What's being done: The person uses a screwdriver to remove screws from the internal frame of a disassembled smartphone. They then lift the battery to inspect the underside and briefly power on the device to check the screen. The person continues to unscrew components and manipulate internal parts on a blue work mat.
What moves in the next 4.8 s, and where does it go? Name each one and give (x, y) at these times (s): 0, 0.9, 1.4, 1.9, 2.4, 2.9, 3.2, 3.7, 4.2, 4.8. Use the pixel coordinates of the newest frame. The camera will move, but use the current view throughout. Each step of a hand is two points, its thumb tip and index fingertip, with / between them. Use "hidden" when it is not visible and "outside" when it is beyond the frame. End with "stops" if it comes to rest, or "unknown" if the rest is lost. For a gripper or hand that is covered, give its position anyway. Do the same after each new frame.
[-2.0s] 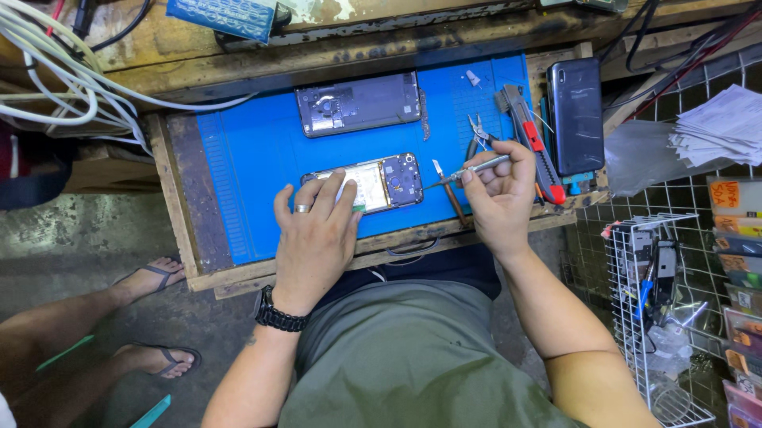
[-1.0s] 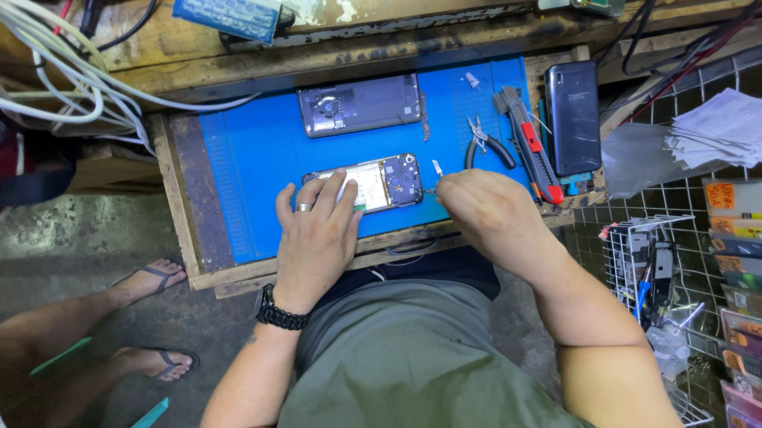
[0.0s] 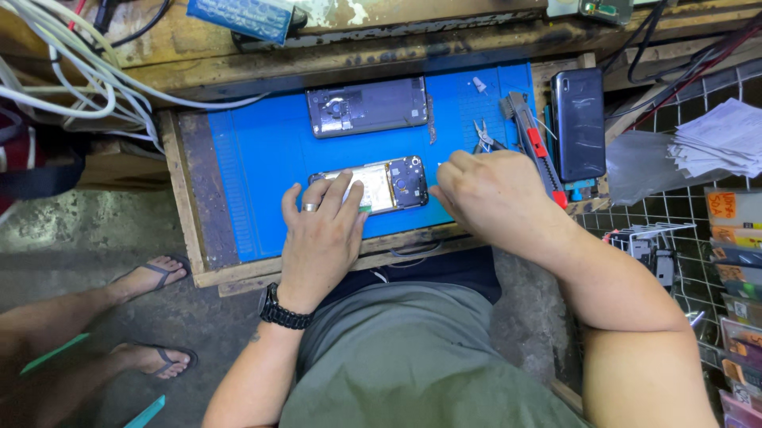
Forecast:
silver precision screwdriver: hidden hidden (477, 167) (481, 187) (491, 192) (461, 147) (460, 115) (415, 126) (387, 116) (346, 141)
left hand: (364, 219)/(358, 186) (363, 220)/(357, 188) (362, 223)/(355, 188) (329, 231)/(318, 208) (338, 231)/(323, 208) stops
right hand: (437, 197)/(449, 190) (433, 198)/(448, 188) (475, 174)/(478, 163) (489, 197)/(493, 189) (489, 199)/(494, 191) (471, 152)/(484, 128) (452, 124)/(492, 84) (410, 133)/(426, 102) (388, 121)/(400, 91) (347, 139)/(363, 106)

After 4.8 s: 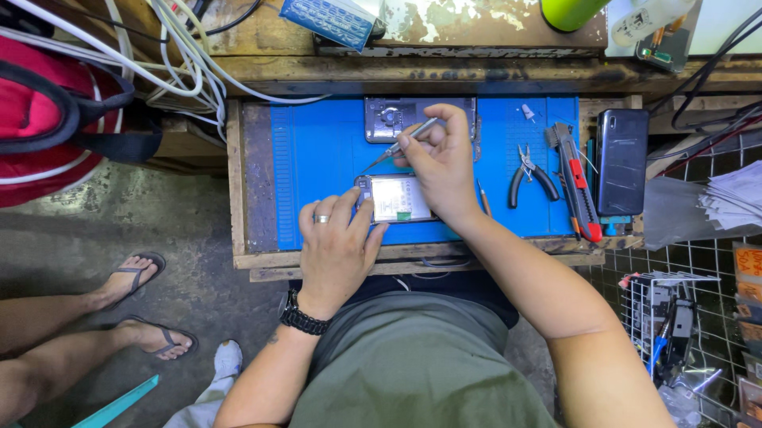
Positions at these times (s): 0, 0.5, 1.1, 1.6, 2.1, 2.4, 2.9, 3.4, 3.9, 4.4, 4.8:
silver precision screwdriver: (401, 144) (399, 146) (399, 149) (401, 181) (402, 183) (402, 184) (402, 187) (394, 203) (391, 174) (379, 169) hidden
left hand: (384, 230)/(370, 201) (384, 230)/(370, 202) (380, 228)/(367, 202) (369, 214)/(361, 204) (369, 215)/(363, 207) (369, 215)/(363, 208) (368, 217)/(363, 209) (368, 219)/(364, 214) (374, 223)/(359, 205) stops
right hand: (403, 141)/(424, 113) (396, 145)/(415, 120) (401, 150)/(417, 122) (406, 177)/(420, 147) (408, 181)/(421, 152) (408, 182)/(421, 153) (407, 189)/(419, 160) (398, 209)/(404, 180) (389, 182)/(395, 156) (376, 177)/(379, 153) (359, 185)/(361, 168)

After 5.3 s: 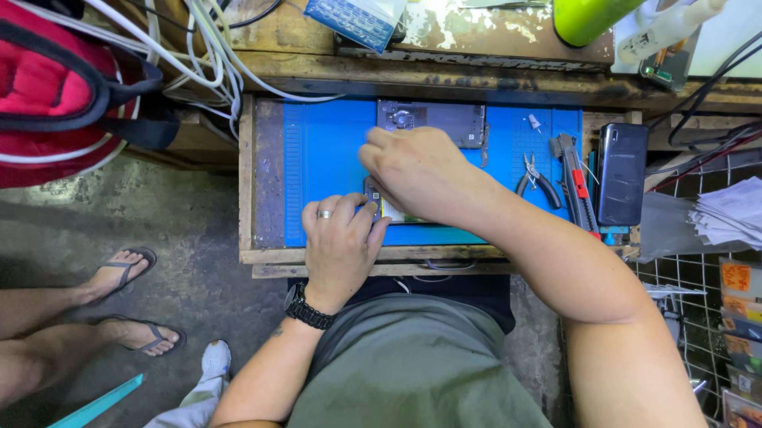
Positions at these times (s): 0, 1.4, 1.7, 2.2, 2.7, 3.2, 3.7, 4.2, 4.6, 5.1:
silver precision screwdriver: hidden hidden hidden (470, 119) (469, 117) (423, 164) (425, 160) (418, 179) stops
left hand: (387, 221)/(374, 205) (389, 222)/(376, 206) (390, 223)/(377, 206) (390, 221)/(378, 205) (389, 221)/(375, 204) (384, 218)/(363, 188) stops
right hand: (371, 175)/(381, 167) (378, 174)/(381, 166) (397, 168)/(390, 155) (463, 126)/(495, 92) (462, 125)/(492, 92) (417, 174)/(446, 134) (419, 169)/(448, 133) (413, 186)/(437, 149) stops

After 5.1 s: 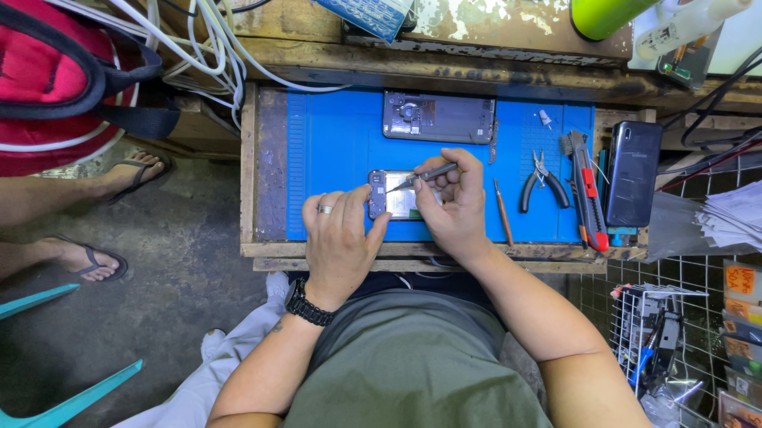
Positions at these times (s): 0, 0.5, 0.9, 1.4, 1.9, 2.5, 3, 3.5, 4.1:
silver precision screwdriver: (424, 177) (391, 192) hidden hidden hidden hidden (483, 109) (481, 111) (412, 179)
left hand: (387, 216)/(368, 187) (386, 215)/(367, 186) (386, 216)/(369, 186) (388, 216)/(369, 187) (387, 216)/(368, 187) (388, 220)/(374, 205) stops
right hand: (417, 187)/(443, 150) (407, 208)/(398, 190) (386, 204)/(393, 191) (399, 202)/(400, 190) (389, 201)/(397, 190) (398, 201)/(394, 191) (473, 118)/(510, 79) (471, 118)/(506, 81) (407, 189)/(431, 162)

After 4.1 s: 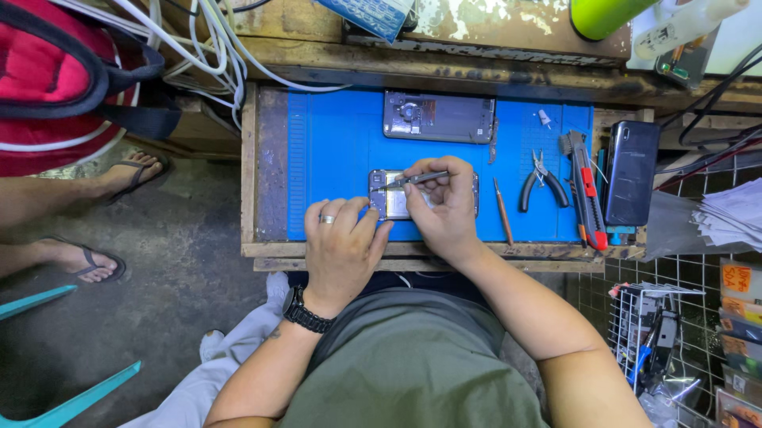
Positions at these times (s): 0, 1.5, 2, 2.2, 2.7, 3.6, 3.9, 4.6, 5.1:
silver precision screwdriver: (412, 181) (412, 189) (410, 191) (395, 203) hidden hidden hidden (503, 156) (505, 151)
right hand: (407, 191)/(431, 164) (408, 197)/(431, 170) (407, 200)/(426, 175) (399, 212)/(401, 196) (377, 205)/(387, 193) (385, 211)/(386, 198) (406, 200)/(396, 185) (492, 164)/(531, 145) (494, 159)/(533, 140)

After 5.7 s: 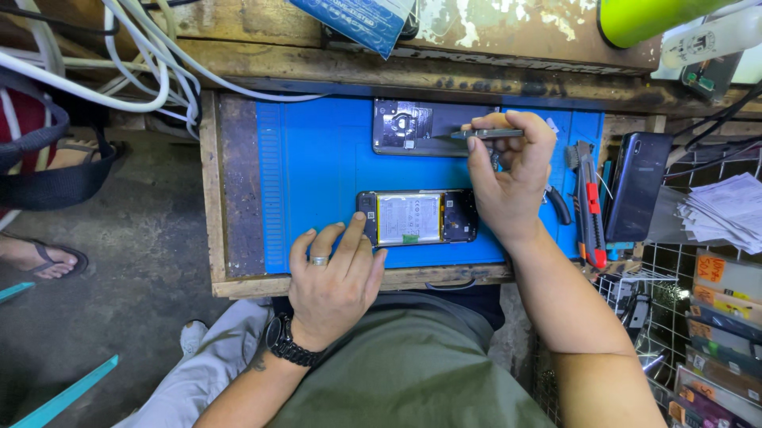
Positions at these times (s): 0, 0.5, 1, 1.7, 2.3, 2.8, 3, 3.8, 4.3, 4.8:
silver precision screwdriver: (488, 133) (489, 136) (450, 198) (433, 222) (431, 229) (424, 241) (418, 241) (378, 258) (365, 259) hidden
left hand: (380, 253)/(364, 239) (381, 254)/(364, 239) (381, 252)/(370, 230) (384, 261)/(374, 255) (384, 261)/(374, 255) (385, 262)/(372, 243) (381, 266)/(361, 238) (371, 257)/(352, 226) (369, 254)/(349, 223) (366, 255)/(346, 221)
right hand: (472, 141)/(511, 112) (473, 144)/(512, 118) (446, 205)/(469, 166) (431, 227)/(458, 189) (428, 238)/(458, 200) (422, 251)/(454, 221) (414, 249)/(442, 226) (387, 261)/(392, 253) (380, 274)/(374, 265) (374, 280)/(386, 274)

